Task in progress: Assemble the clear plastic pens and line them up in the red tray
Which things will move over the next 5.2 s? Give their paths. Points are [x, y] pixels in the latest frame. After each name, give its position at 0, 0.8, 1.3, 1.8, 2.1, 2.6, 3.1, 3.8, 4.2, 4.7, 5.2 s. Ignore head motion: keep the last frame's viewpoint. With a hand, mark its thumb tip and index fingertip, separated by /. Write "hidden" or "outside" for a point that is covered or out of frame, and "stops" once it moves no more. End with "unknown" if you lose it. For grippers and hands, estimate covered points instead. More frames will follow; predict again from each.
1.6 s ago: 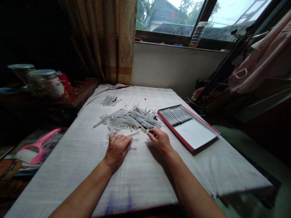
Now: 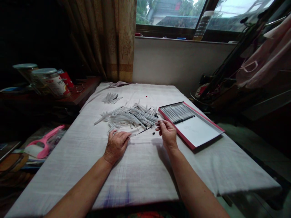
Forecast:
clear plastic pen barrel: [131, 135] [131, 133] [131, 134] [133, 136] [133, 136] [135, 137] [134, 139] [135, 138] [135, 138] [132, 133] [119, 132]
thin black ink refill: [147, 129] [141, 126] hidden hidden hidden hidden hidden hidden hidden hidden hidden
small black pen end plug: [154, 133] [153, 133] [153, 133] [141, 137] [139, 137] [139, 137] [139, 138] [139, 138] [138, 138] [141, 133] [126, 140]
left hand: [128, 138]/[131, 135] [128, 138]/[131, 134] [128, 138]/[131, 135] [129, 139]/[133, 135] [129, 139]/[133, 135] [130, 139]/[134, 136] [130, 140]/[134, 137] [130, 140]/[134, 137] [130, 140]/[134, 137] [129, 138]/[131, 133] [120, 128]/[123, 131]
right hand: [160, 121]/[158, 123] [146, 132]/[142, 127] [154, 135]/[152, 134] [142, 134]/[142, 136] [140, 137]/[139, 136] [139, 136]/[139, 142] [139, 139]/[139, 141] [139, 141]/[138, 139] [139, 140]/[139, 140] [142, 133]/[142, 135] [132, 135]/[132, 137]

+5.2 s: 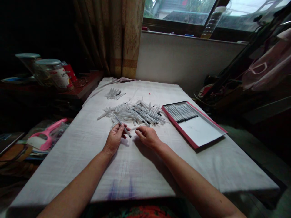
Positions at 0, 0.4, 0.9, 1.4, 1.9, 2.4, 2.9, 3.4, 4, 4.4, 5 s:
clear plastic pen barrel: [123, 127] [124, 122] [134, 128] [133, 128] [133, 128] [134, 130] [136, 131] [137, 132] [139, 128] [139, 129] [182, 106]
clear pen cap: hidden hidden [146, 127] [140, 131] [143, 126] [148, 125] [145, 127] [145, 131] [146, 125] [147, 124] [180, 102]
left hand: [125, 124]/[127, 127] [125, 125]/[126, 126] [130, 133]/[133, 129] [130, 132]/[131, 128] [130, 132]/[131, 128] [131, 134]/[133, 131] [132, 135]/[134, 131] [132, 136]/[136, 132] [136, 133]/[139, 130] [135, 133]/[136, 131] [131, 128]/[132, 127]
right hand: [136, 132]/[135, 134] [133, 125]/[135, 125] [149, 130]/[149, 131] [135, 136]/[139, 132] [146, 129]/[143, 123] [148, 124]/[151, 125] [145, 128]/[147, 127] [144, 132]/[143, 131] [141, 128]/[141, 127] [146, 123]/[145, 125] [183, 108]/[183, 107]

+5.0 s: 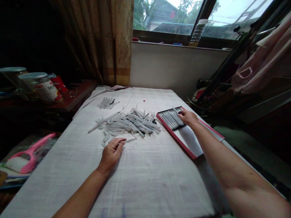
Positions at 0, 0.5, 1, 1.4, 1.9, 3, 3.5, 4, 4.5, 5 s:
clear plastic pen barrel: hidden hidden hidden hidden hidden [123, 137] [121, 135] [117, 138] [119, 139] [127, 143]
thin black ink refill: hidden hidden hidden hidden hidden hidden hidden [150, 117] [150, 128] [146, 136]
left hand: [123, 142]/[126, 140] [124, 142]/[126, 141] [123, 143]/[126, 141] [123, 142]/[126, 141] [123, 143]/[127, 144] [120, 143]/[122, 142] [117, 142]/[119, 138] [119, 143]/[120, 141] [120, 142]/[121, 134] [122, 147]/[123, 142]
right hand: [178, 114]/[178, 114] [176, 117]/[176, 117] [176, 116]/[176, 116] [157, 120]/[157, 121] [154, 126]/[155, 126] [148, 117]/[145, 116] [148, 118]/[146, 119] [153, 121]/[153, 121] [150, 128]/[152, 128] [148, 135]/[149, 135]

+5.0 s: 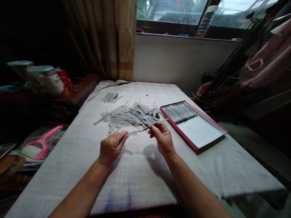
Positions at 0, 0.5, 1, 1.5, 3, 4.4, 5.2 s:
clear plastic pen barrel: [131, 133] [132, 132] [134, 135] [134, 134] [128, 132] [134, 135] [136, 137]
thin black ink refill: [150, 127] [147, 135] [151, 127] [142, 131] hidden hidden hidden
small black pen end plug: hidden hidden hidden hidden [157, 115] [146, 133] [142, 136]
left hand: [127, 137]/[127, 132] [127, 136]/[127, 132] [130, 139]/[131, 135] [131, 139]/[132, 135] [126, 136]/[128, 133] [132, 140]/[132, 137] [132, 141]/[134, 137]
right hand: [152, 126]/[153, 126] [145, 132]/[148, 118] [151, 127]/[154, 122] [142, 133]/[141, 132] [157, 118]/[156, 116] [149, 130]/[149, 131] [142, 138]/[141, 135]

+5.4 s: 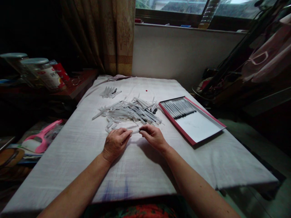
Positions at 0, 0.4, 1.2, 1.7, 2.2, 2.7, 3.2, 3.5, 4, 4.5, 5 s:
clear plastic pen barrel: [135, 132] [136, 133] [135, 132] [135, 133] [135, 134] [135, 135] [131, 127] [104, 120] [104, 118] [129, 127] [138, 127]
left hand: [129, 136]/[132, 132] [130, 136]/[132, 132] [130, 136]/[132, 132] [130, 136]/[131, 132] [130, 136]/[131, 133] [131, 137]/[132, 134] [126, 130]/[126, 128] [104, 118]/[106, 119] [105, 120]/[107, 121] [127, 131]/[128, 128] [135, 130]/[138, 128]
right hand: [139, 132]/[139, 131] [140, 131]/[142, 138] [140, 134]/[140, 134] [141, 134]/[140, 136] [140, 133]/[141, 138] [140, 133]/[142, 139] [140, 124]/[140, 132] [116, 127]/[118, 132] [116, 130]/[116, 130] [148, 118]/[147, 120] [149, 122]/[147, 122]

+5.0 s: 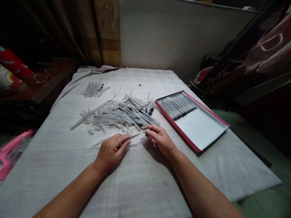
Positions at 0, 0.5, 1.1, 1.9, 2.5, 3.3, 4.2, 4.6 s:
clear plastic pen barrel: [132, 137] [135, 137] [133, 139] [136, 130] [179, 100] [176, 105] hidden hidden
clear pen cap: [145, 130] [143, 134] [140, 136] [151, 122] [175, 96] [173, 99] hidden hidden
left hand: [128, 142]/[131, 138] [129, 144]/[132, 139] [128, 144]/[131, 141] [127, 140]/[130, 136] [126, 138]/[130, 134] stops
right hand: [145, 132]/[142, 130] [140, 136]/[138, 135] [137, 137]/[136, 137] [135, 129]/[134, 130] [178, 102]/[178, 100] [175, 104]/[173, 101] [163, 102]/[159, 101] [138, 118]/[140, 118]

